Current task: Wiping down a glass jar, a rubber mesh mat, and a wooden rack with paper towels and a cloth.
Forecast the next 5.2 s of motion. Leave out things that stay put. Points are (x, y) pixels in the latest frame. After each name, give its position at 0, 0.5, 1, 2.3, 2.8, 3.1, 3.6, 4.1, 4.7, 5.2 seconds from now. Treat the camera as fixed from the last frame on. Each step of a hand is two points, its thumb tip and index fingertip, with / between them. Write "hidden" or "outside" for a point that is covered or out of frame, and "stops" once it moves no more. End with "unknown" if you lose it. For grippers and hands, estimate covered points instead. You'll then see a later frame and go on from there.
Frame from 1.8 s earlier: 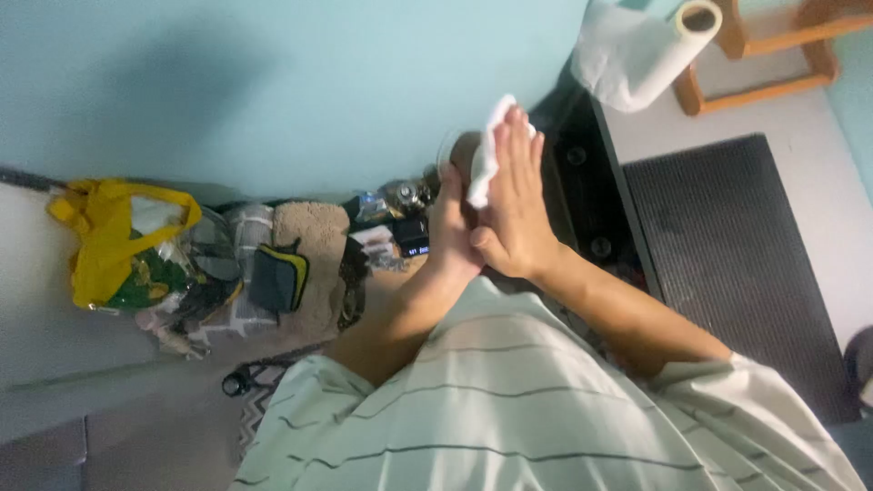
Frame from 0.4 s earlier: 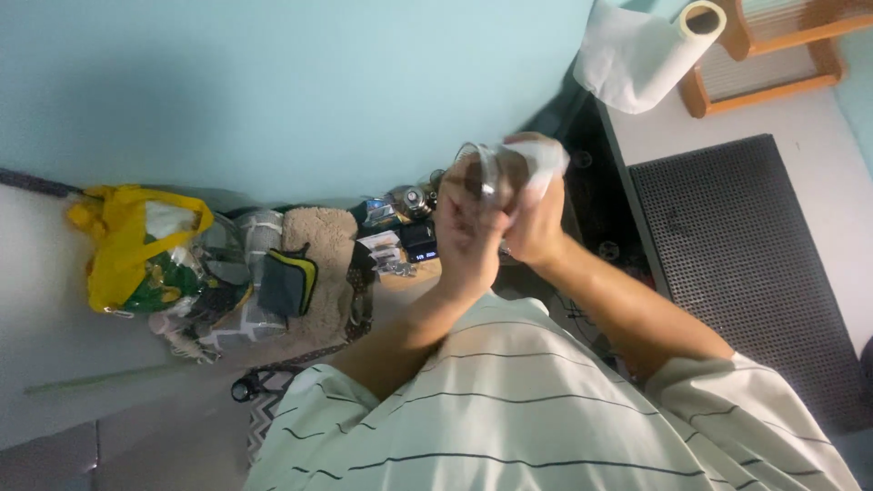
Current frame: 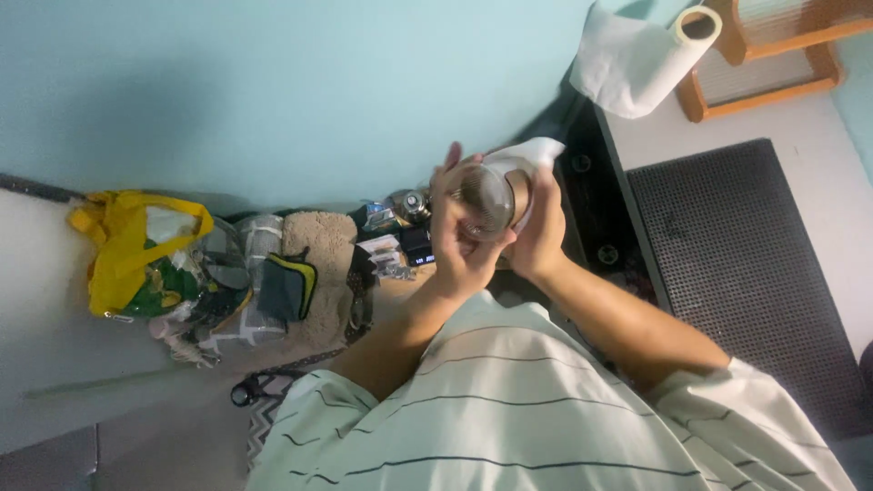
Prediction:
ribbed glass jar with brown band: (494, 198) (478, 171) (464, 163) (470, 220) (484, 219) (474, 213) (474, 209) (439, 203) (412, 261) (352, 231)
white paper towel sheet: (529, 155) (564, 148) (488, 191) (485, 229) (487, 225) (507, 212) (499, 199) (644, 211) (554, 208) (475, 241)
left hand: (518, 230)/(483, 192) (443, 183)/(472, 154) (435, 179)/(490, 157) (476, 209)/(472, 181) (465, 170)/(484, 185) (480, 232)/(469, 194) (449, 170)/(480, 177) (397, 192)/(444, 185) (382, 265)/(399, 246) (315, 244)/(344, 226)
right hand: (556, 158)/(504, 139) (596, 151)/(569, 122) (482, 245)/(509, 153) (486, 299)/(475, 248) (489, 314)/(477, 243) (530, 184)/(488, 197) (523, 229)/(520, 219) (693, 191)/(650, 189) (563, 172)/(543, 189) (485, 208)/(470, 222)

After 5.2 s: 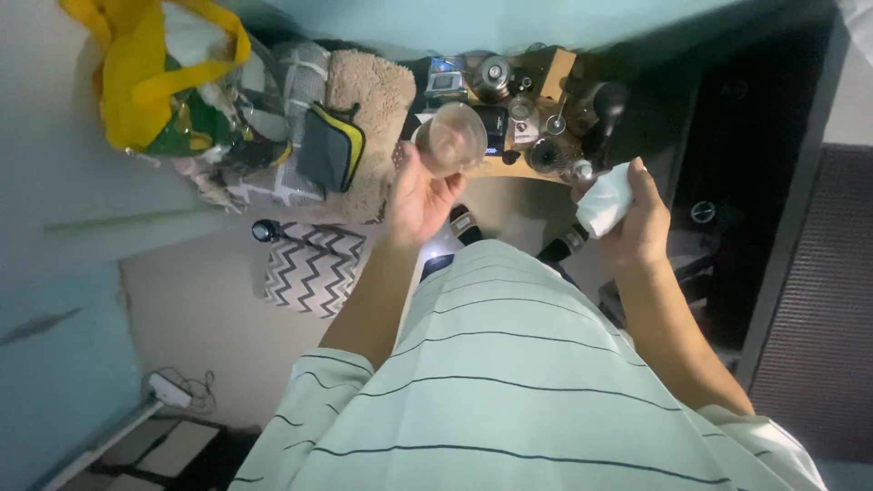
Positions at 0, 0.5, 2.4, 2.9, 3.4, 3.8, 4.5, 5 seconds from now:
ribbed glass jar with brown band: (452, 139) (468, 108) hidden (513, 62) (523, 62) (501, 53) (548, 108) (560, 68)
white paper towel sheet: (606, 199) (592, 211) (600, 203) (598, 203) (597, 208) (596, 195) (581, 182) (591, 195)
left hand: (402, 147)/(441, 127) (427, 115)/(464, 105) unknown
right hand: (641, 163)/(608, 169) (623, 178)/(604, 185) (616, 189)/(603, 192) (615, 191)/(603, 193) (615, 195)/(602, 199) (610, 183)/(600, 185) (580, 173)/(577, 173) (592, 186)/(587, 185)

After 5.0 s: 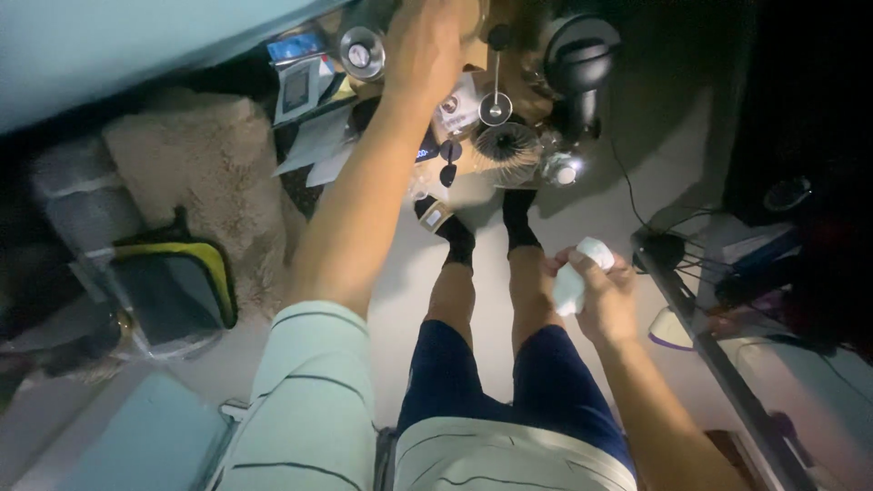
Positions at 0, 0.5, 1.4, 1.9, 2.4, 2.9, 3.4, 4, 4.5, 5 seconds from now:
white paper towel sheet: (576, 277) (587, 279) (591, 273) (591, 270) (589, 282) (543, 351) outside outside outside outside
left hand: (459, 41)/outside (461, 11)/outside (478, 37)/outside (474, 38)/outside (467, 78)/outside (509, 339)/(485, 258) outside outside outside outside
right hand: (575, 258)/(567, 256) (587, 263)/(578, 263) (592, 257)/(587, 254) (594, 252)/(584, 253) (594, 259)/(579, 262) (601, 333)/(566, 318) outside outside outside outside

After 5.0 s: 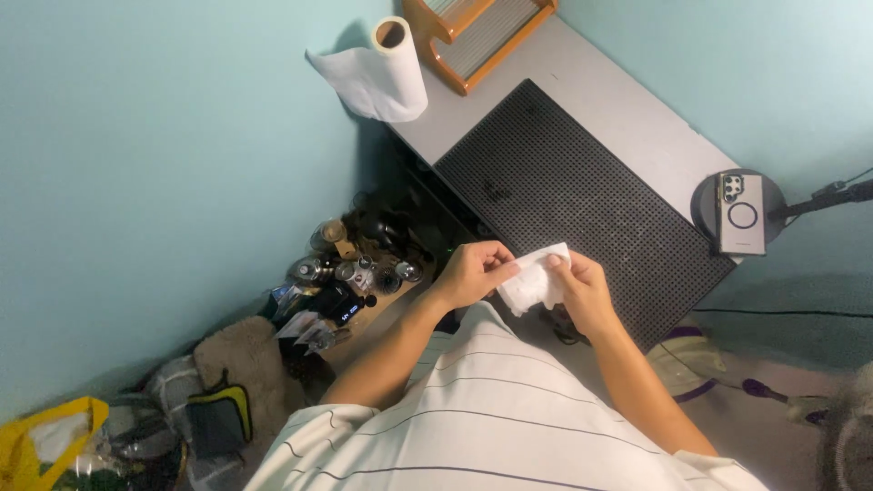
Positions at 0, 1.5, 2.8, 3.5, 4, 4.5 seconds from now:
white paper towel sheet: (532, 278) (540, 207) (488, 218) (495, 189) (423, 222) (311, 394)
left hand: (517, 266)/(513, 266) (529, 208)/(528, 207) (483, 210)/(484, 203) (479, 185)/(472, 182) (423, 232)/(420, 238) (303, 400)/(302, 386)
right hand: (552, 258)/(539, 263) (558, 210)/(556, 201) (490, 226)/(493, 227) (508, 185)/(504, 183) (416, 220)/(414, 220) (291, 377)/(294, 377)

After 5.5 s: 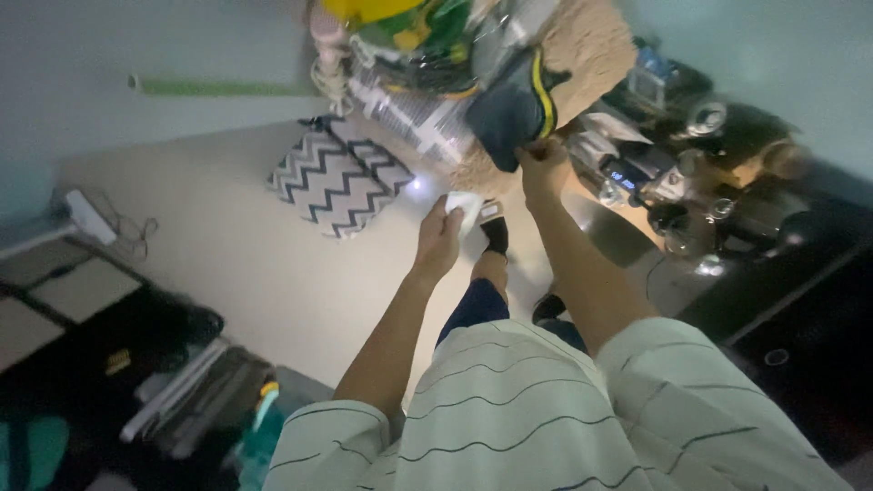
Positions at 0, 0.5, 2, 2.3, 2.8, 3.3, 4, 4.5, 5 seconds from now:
white paper towel sheet: (464, 209) (752, 344) outside outside outside outside outside outside outside
gray and yellow cloth: (514, 109) (795, 437) outside outside outside outside outside outside outside
left hand: (458, 209)/(464, 198) (732, 372)/(787, 336) outside outside outside outside outside outside outside
right hand: (520, 152)/(527, 146) (735, 401)/(765, 382) outside outside outside outside outside outside outside

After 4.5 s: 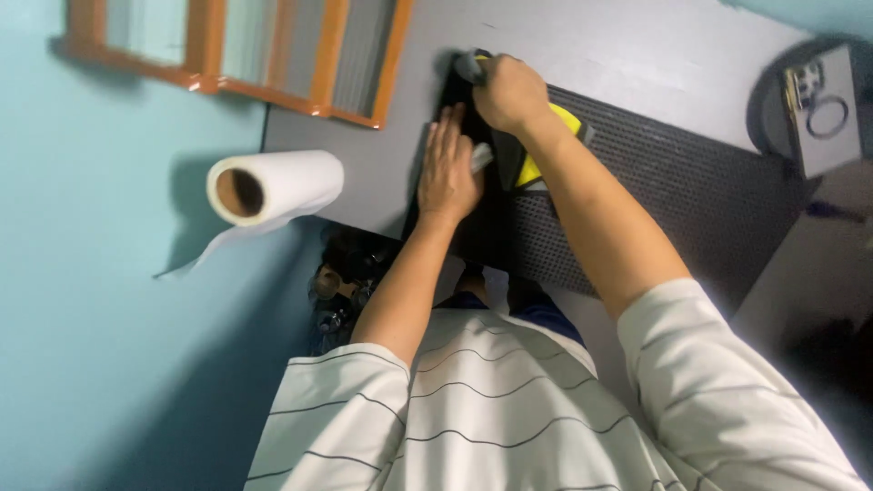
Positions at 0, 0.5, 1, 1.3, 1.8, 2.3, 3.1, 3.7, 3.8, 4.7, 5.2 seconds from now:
gray and yellow cloth: (525, 136) (566, 161) (670, 213) (649, 207) (575, 139) (561, 143) (558, 155) (537, 132) (538, 134) (586, 172) (560, 139)
right hand: (481, 89)/(482, 70) (576, 118)/(571, 114) (710, 172)/(708, 157) (668, 175)/(672, 156) (508, 118)/(505, 101) (508, 112)/(515, 97) (536, 114)/(537, 105) (490, 107)/(494, 102) (485, 109)/(492, 104) (585, 132)/(584, 126) (495, 124)/(490, 112)

